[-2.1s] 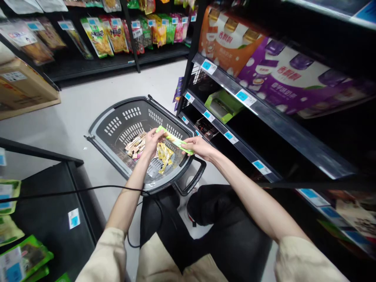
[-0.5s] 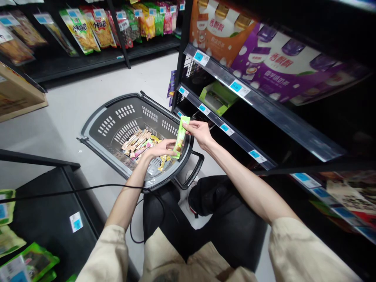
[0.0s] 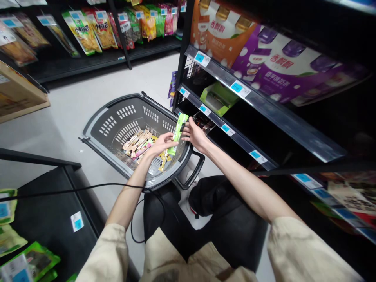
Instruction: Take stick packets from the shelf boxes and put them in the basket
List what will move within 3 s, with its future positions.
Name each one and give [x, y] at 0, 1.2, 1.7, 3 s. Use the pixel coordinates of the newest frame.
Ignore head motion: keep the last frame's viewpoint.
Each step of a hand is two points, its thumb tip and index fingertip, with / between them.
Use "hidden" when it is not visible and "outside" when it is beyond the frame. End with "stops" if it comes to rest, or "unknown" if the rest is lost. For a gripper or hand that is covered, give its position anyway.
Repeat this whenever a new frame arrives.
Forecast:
green stick packet: [178, 133] [178, 130] [183, 125] [202, 93]
left hand: [180, 146]/[177, 141] [174, 137]/[174, 135] [175, 138]/[171, 131] [170, 130]/[171, 137]
right hand: [182, 117]/[183, 127] [180, 130]/[185, 124] [179, 125]/[184, 120] [199, 90]/[200, 91]

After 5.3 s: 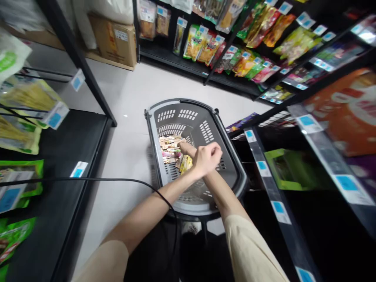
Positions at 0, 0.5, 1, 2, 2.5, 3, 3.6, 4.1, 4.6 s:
green stick packet: hidden hidden hidden [256, 179] [256, 177] [258, 181] [260, 181] [243, 172] [238, 173]

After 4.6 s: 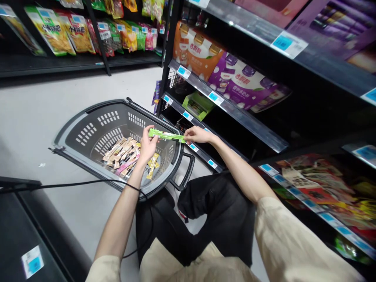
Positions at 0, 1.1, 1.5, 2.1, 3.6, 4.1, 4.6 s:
left hand: [158, 135]/[153, 126] [157, 143]/[165, 140] [157, 143]/[165, 140] [160, 135]/[157, 129] [159, 135]/[161, 133] [166, 143]/[166, 144] [163, 149]/[163, 150]
right hand: [182, 140]/[185, 142] [190, 131]/[186, 133] [191, 129]/[186, 132] [186, 125]/[184, 123] [198, 113]/[198, 111] [197, 117]/[196, 116] [191, 123]/[187, 121]

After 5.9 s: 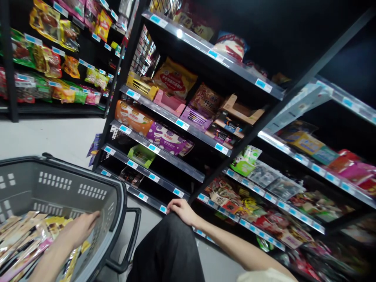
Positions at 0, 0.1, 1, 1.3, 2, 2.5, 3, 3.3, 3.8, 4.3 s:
pink display box: [170, 103] [170, 103] [170, 103] [170, 103] [170, 103] [170, 100] [176, 85] [178, 89] [170, 123] [177, 166]
left hand: [95, 218]/[99, 219] [95, 218]/[99, 220] [94, 221]/[100, 221] [93, 222]/[99, 224] [94, 227]/[96, 226] [93, 223]/[99, 221] [94, 221]/[99, 220] [99, 219]/[101, 220] [100, 217]/[98, 218] [94, 221]/[93, 222]
right hand: [170, 207]/[167, 211] [170, 207]/[167, 211] [168, 187]/[162, 185] [166, 120]/[162, 114] unknown

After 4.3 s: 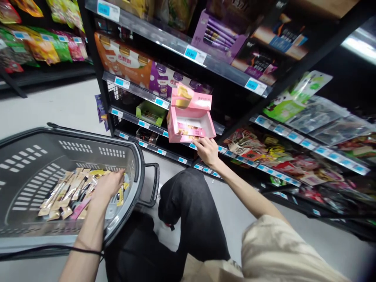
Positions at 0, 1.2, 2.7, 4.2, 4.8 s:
pink display box: [191, 120] [200, 135] [200, 136] [196, 137] [196, 137]
pink stick packet: [81, 206] [81, 206] hidden hidden [113, 151]
left hand: [122, 175]/[122, 175] [122, 176]/[122, 175] [126, 179]/[127, 179] [94, 164]/[98, 161] [101, 154]/[97, 150]
right hand: [199, 143]/[191, 143] [204, 148]/[199, 147] [200, 147]/[197, 145] unknown

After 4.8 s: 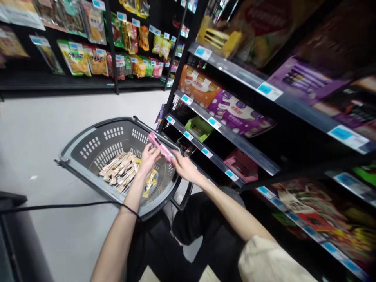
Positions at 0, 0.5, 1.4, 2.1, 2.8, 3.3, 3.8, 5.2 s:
pink stick packet: [162, 148] [159, 152] [167, 154] [183, 142] [251, 185] [252, 173] hidden hidden
left hand: [163, 148]/[157, 143] [162, 149]/[155, 148] [168, 154]/[163, 148] [167, 155]/[164, 159] [174, 172]/[170, 176] [175, 174]/[170, 177] [176, 174]/[170, 178] [162, 156]/[161, 163]
right hand: [170, 159]/[168, 154] [164, 166]/[164, 169] [164, 159]/[164, 160] [182, 151]/[182, 150] [253, 194]/[257, 194] [254, 172]/[259, 172] [246, 168]/[247, 164] unknown

